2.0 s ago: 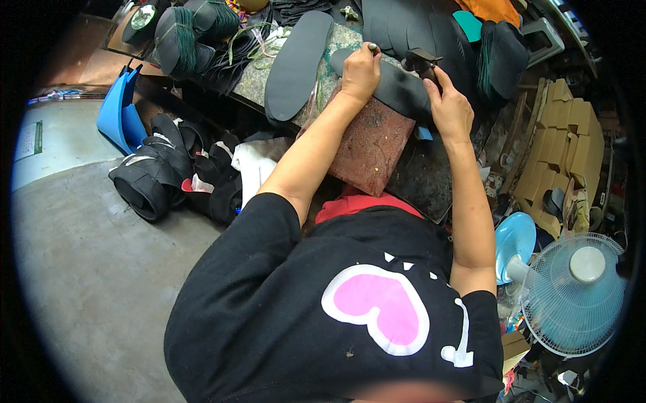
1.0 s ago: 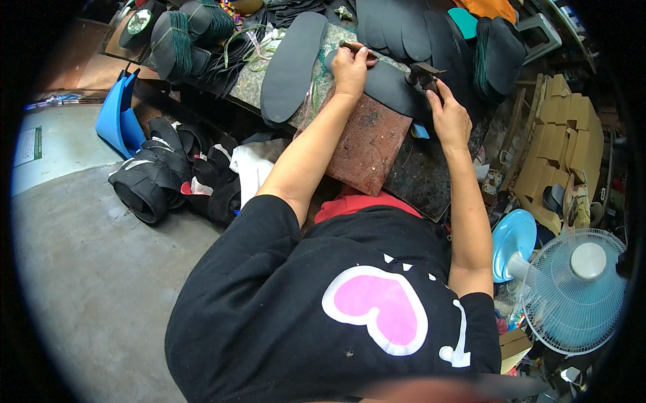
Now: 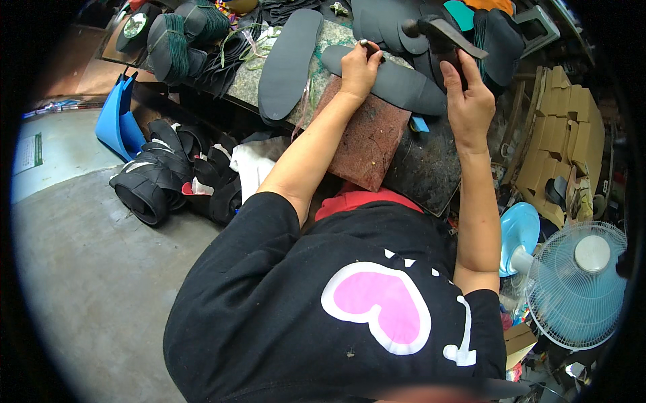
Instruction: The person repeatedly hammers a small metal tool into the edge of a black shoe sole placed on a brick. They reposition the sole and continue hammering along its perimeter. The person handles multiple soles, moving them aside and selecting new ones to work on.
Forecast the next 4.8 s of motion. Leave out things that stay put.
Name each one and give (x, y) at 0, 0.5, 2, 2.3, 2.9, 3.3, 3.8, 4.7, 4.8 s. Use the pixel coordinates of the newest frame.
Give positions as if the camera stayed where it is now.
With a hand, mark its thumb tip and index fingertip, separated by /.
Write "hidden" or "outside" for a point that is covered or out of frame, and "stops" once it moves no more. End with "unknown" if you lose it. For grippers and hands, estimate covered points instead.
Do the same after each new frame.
claw hammer: (442, 38) (440, 52) (421, 67) (421, 66) (420, 67) (421, 66) (423, 23) (410, 42) (415, 51)
small metal punch: (367, 46) (366, 49) (348, 44) (351, 46) (355, 46) (349, 47) (368, 42) (378, 45) (367, 44)
left hand: (379, 52)/(376, 50) (374, 48)/(372, 47) (357, 40)/(354, 39) (361, 45)/(358, 44) (368, 46)/(364, 45) (357, 44)/(354, 45) (372, 50)/(365, 46) (379, 53)/(374, 48) (372, 50)/(366, 45)
right hand: (442, 68)/(451, 54) (443, 72)/(453, 59) (426, 80)/(435, 70) (426, 80)/(435, 70) (426, 82)/(435, 72) (426, 82)/(435, 71) (419, 56)/(429, 35) (414, 66)/(423, 54) (417, 70)/(427, 58)

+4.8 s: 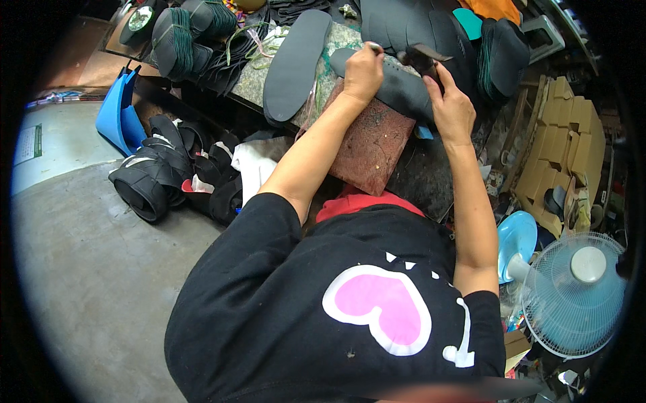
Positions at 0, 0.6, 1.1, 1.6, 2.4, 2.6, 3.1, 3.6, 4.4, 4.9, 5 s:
claw hammer: (423, 58) (426, 56) (428, 73) (432, 74) (438, 65) (426, 73) (427, 72) (424, 67) (428, 67) (424, 71) (423, 70)
small metal punch: (374, 48) (390, 53) (371, 51) (381, 52) (397, 57) (372, 52) (357, 51) (367, 48) stops
left hand: (379, 55)/(374, 50) (389, 59)/(386, 54) (381, 54)/(379, 53) (388, 59)/(385, 54) (401, 66)/(397, 60) (380, 52)/(377, 51) (368, 52)/(363, 51) (374, 53)/(370, 50) (374, 51)/(372, 50) (372, 50)/(370, 49) (376, 53)/(373, 52)
right hand: (425, 78)/(434, 66) (427, 79)/(436, 65) (434, 87)/(443, 76) (435, 89)/(445, 78) (438, 83)/(447, 73) (432, 88)/(440, 77) (433, 84)/(443, 74) (427, 84)/(437, 72) stops

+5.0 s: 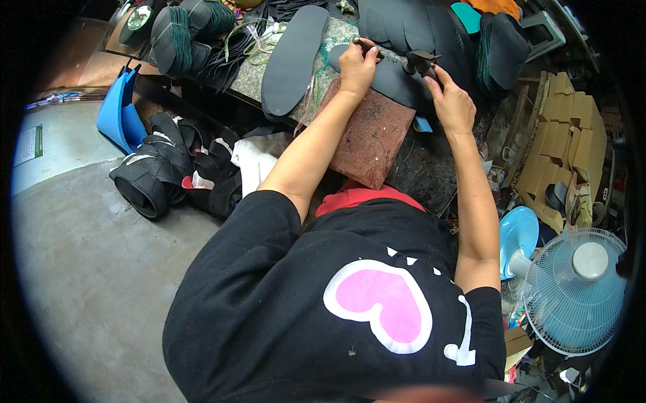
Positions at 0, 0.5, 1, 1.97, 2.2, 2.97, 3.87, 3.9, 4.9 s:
claw hammer: (421, 63) (486, 35) (429, 71) (426, 67) (425, 66) (436, 43) (433, 42) (432, 47) (427, 48)
small metal punch: (363, 46) (366, 45) (363, 46) (353, 46) (356, 46) (373, 43) (384, 45) (389, 47) (393, 50)
left hand: (374, 47)/(371, 46) (378, 50)/(374, 47) (375, 47)/(373, 47) (363, 44)/(362, 43) (366, 47)/(362, 46) (381, 50)/(376, 46) (385, 52)/(378, 49) (389, 54)/(382, 50) (393, 56)/(388, 52)
right hand: (427, 75)/(436, 65) (470, 61)/(479, 41) (434, 83)/(443, 74) (430, 82)/(440, 73) (432, 78)/(442, 69) (438, 65)/(442, 56) (432, 67)/(439, 52) stops

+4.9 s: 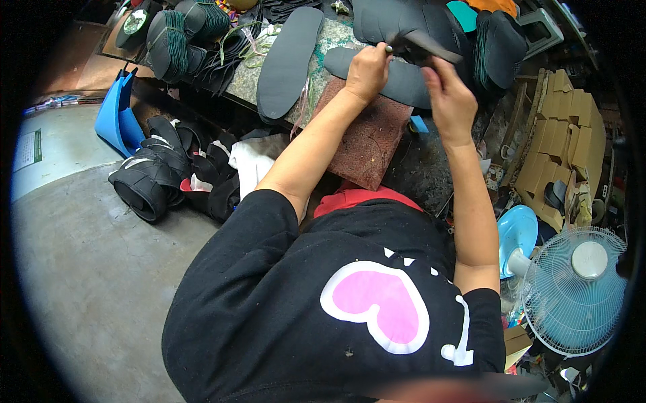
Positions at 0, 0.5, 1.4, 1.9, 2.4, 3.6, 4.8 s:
claw hammer: (422, 48) (416, 65) (418, 66) (414, 53) (419, 66) (350, 118) (350, 118)
small metal punch: (389, 50) (352, 48) (359, 47) (385, 50) (357, 48) (349, 43) (431, 113)
black shoe sole: (397, 81) (397, 81) (397, 81) (397, 81) (397, 81) (389, 71) (446, 59)
left hand: (389, 57)/(383, 52) (361, 47)/(358, 46) (368, 47)/(366, 46) (387, 56)/(382, 51) (366, 48)/(363, 47) (356, 40)/(355, 39) (421, 122)/(430, 112)
right hand: (428, 68)/(435, 57) (424, 81)/(431, 71) (427, 79)/(434, 70) (425, 71)/(434, 58) (426, 79)/(434, 70) (386, 108)/(390, 83) (451, 71)/(450, 61)

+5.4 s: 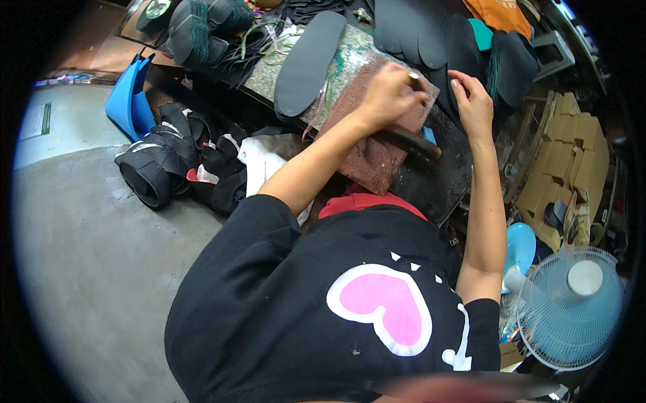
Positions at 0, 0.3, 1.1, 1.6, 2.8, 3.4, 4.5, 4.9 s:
claw hammer: (402, 137) (402, 137) (402, 137) (402, 137) (402, 137) (421, 77) (431, 79) (446, 50)
small metal punch: (415, 80) (297, 72) (330, 70) (344, 61) (367, 65) (367, 47) (368, 51) (373, 49)
black shoe sole: (309, 62) (316, 55) (353, 47) (368, 49) (401, 87) stops
left hand: (419, 98)/(417, 88) (308, 71)/(303, 69) (341, 84)/(337, 80) (351, 58)/(349, 56) (376, 62)/(371, 61) (377, 47)/(374, 45) (376, 48)/(375, 49) (384, 52)/(381, 50)
right hand: (453, 81)/(451, 72) (395, 96)/(391, 86) (366, 108)/(364, 94) (386, 85)/(384, 78) (431, 106)/(433, 96) (426, 98)/(430, 93) (437, 97)/(444, 87) (448, 80)/(458, 64)

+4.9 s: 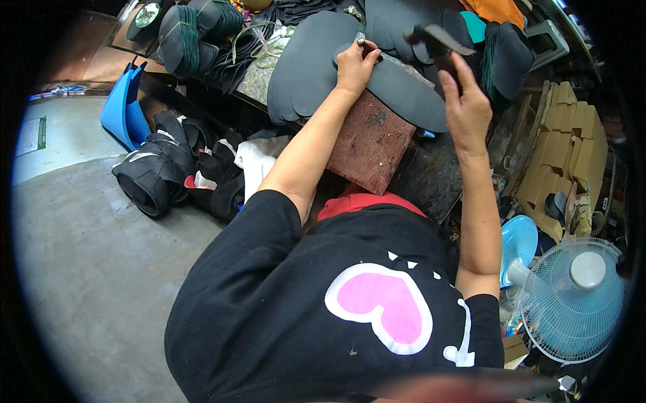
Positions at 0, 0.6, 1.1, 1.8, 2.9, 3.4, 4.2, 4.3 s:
claw hammer: (439, 45) (429, 66) (439, 62) (436, 80) (446, 74) (438, 84) stops
small metal punch: (365, 46) (385, 50) (372, 48) (377, 52) (403, 58) (355, 45) (374, 52) (375, 50)
left hand: (377, 49)/(373, 48) (389, 55)/(383, 51) (386, 53)/(381, 52) (388, 54)/(384, 53) (407, 65)/(402, 61) (364, 43)/(362, 43) (386, 53)/(384, 53) (388, 53)/(385, 53)
right hand: (442, 75)/(452, 59) (432, 88)/(441, 73) (445, 87)/(453, 74) (441, 96)/(450, 85) (443, 93)/(451, 81) (441, 100)/(450, 90) stops

